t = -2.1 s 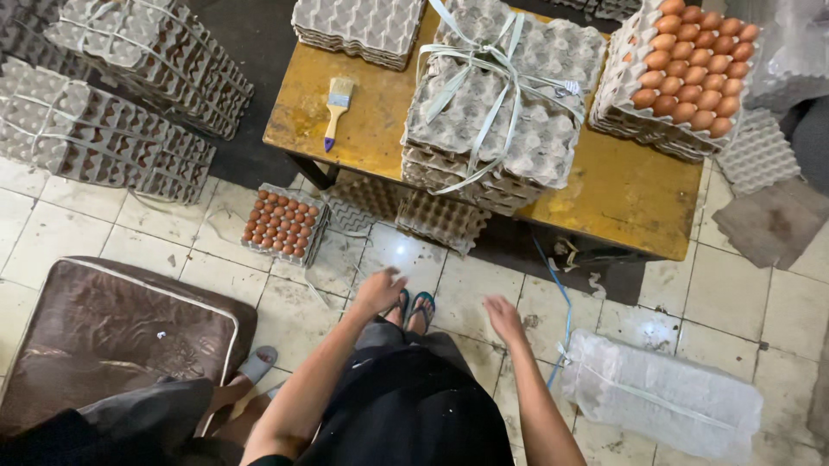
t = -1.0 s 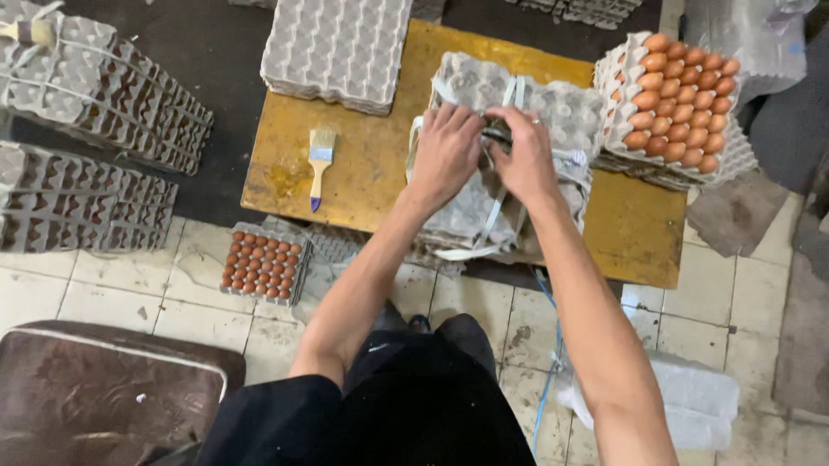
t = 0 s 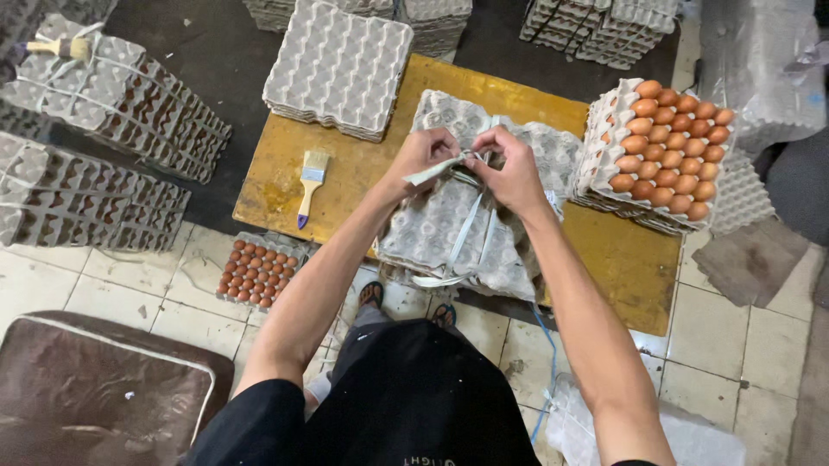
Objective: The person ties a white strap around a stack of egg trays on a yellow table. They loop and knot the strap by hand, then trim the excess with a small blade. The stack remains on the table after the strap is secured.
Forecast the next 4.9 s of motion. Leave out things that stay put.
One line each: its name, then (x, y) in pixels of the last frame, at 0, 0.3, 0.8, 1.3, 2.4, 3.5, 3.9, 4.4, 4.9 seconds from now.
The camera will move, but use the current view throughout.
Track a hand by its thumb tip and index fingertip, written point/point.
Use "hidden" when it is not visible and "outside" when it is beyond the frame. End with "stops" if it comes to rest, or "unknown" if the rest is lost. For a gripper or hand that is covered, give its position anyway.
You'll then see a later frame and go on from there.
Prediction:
white plastic strap: (469, 162) (468, 165) (467, 168) (463, 178) (462, 167) (470, 175) (469, 176) (471, 175) (463, 175)
right hand: (465, 160)/(471, 144) (469, 159)/(475, 148) (469, 169)/(471, 158) (469, 162)/(471, 156) (459, 162)/(474, 158) (474, 140)/(477, 129) (471, 147)/(474, 140) (470, 156)/(475, 144) (468, 158)/(467, 152)

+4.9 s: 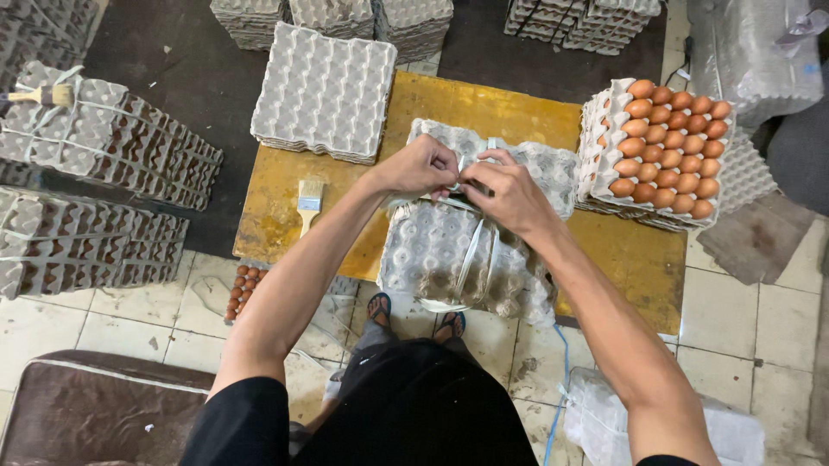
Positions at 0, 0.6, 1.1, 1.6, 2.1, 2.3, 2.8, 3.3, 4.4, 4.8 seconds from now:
left hand: (458, 184)/(457, 189) (451, 186)/(455, 190) (456, 180)/(462, 178) (454, 177)/(451, 176) (453, 182)/(453, 182) (458, 186)/(457, 184) (459, 183)/(457, 183) (451, 181)/(454, 183) (458, 173)/(459, 171) (460, 167)/(465, 170)
right hand: (464, 188)/(463, 184) (452, 197)/(461, 186) (464, 183)/(461, 174) (460, 186)/(461, 176) (465, 186)/(464, 179) (464, 183)/(466, 172) (460, 190)/(463, 183) (453, 189)/(459, 184) (470, 171)/(475, 160) (474, 167)/(481, 158)

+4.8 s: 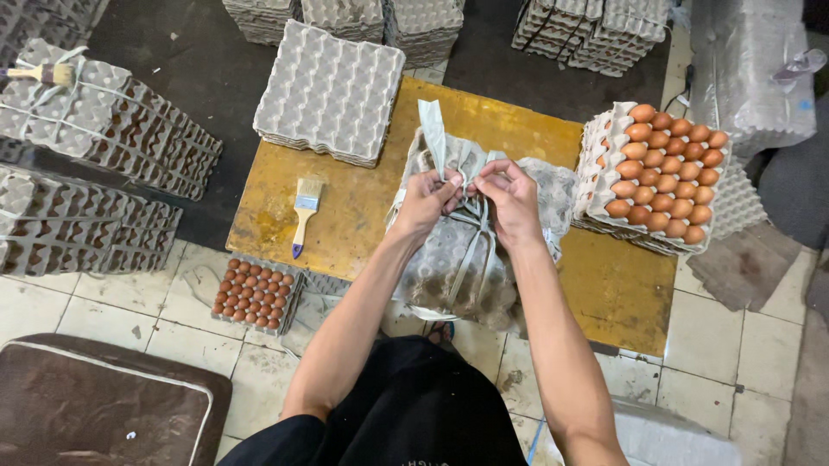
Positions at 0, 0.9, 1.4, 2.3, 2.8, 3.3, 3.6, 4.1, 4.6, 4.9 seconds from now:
white plastic strap: (466, 194) (459, 191) (449, 191) (450, 199) (449, 198) (450, 196) (451, 201) (451, 199) (447, 202) (454, 204)
left hand: (460, 177)/(464, 180) (454, 177)/(457, 181) (443, 177)/(449, 179) (444, 193)/(445, 190) (442, 193)/(439, 195) (438, 195)/(443, 194) (448, 188)/(448, 185) (449, 195)/(444, 194) (452, 189)/(451, 188) (455, 191)/(456, 187)
right hand: (474, 178)/(481, 170) (468, 183)/(461, 177) (455, 188)/(466, 176) (454, 192)/(458, 191) (455, 200)/(455, 201) (462, 194)/(465, 203) (454, 195)/(462, 199) (456, 193)/(458, 189) (440, 198)/(453, 190) (445, 200)/(458, 192)

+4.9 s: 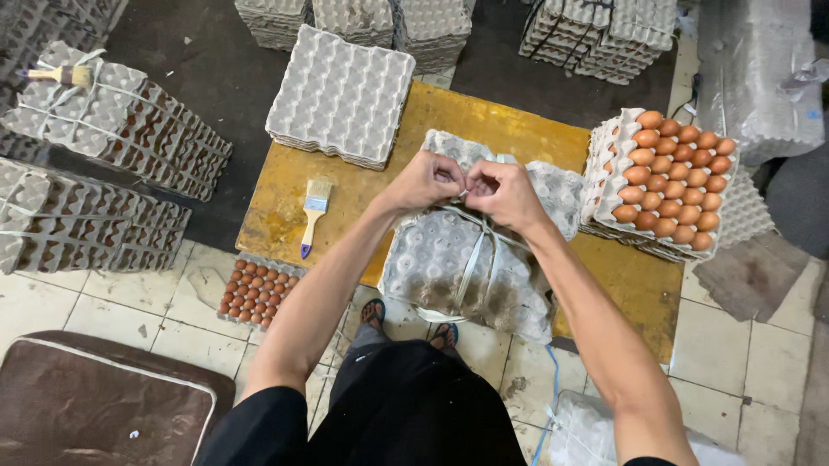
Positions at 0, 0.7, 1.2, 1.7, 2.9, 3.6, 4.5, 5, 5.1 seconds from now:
right hand: (455, 199)/(468, 192) (469, 187)/(480, 177) (465, 192)/(476, 186) (468, 193)/(473, 190) (477, 185)/(478, 175) (475, 192)/(480, 173) (478, 198)/(481, 195) (484, 197)/(483, 197) (485, 197)/(485, 197)

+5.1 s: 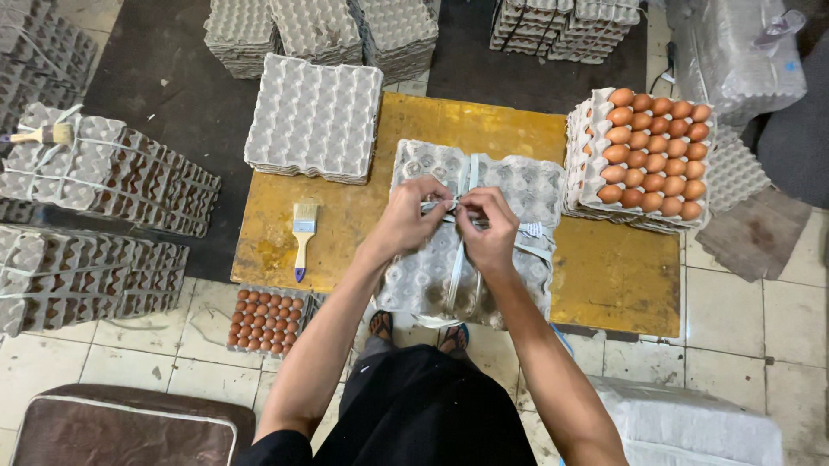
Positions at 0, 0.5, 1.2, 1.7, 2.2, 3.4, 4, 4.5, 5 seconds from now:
left hand: (449, 207)/(454, 202) (447, 203)/(450, 200) (440, 193)/(448, 182) (450, 192)/(441, 198) (442, 200)/(435, 204) (444, 186)/(451, 187) (444, 193)/(450, 195) (437, 192)/(448, 195) (451, 194)/(457, 195)
right hand: (461, 201)/(461, 202) (465, 199)/(466, 194) (457, 196)/(455, 188) (455, 195)/(451, 190) (458, 194)/(452, 193) (448, 191)/(452, 185) (446, 198)/(452, 193) stops

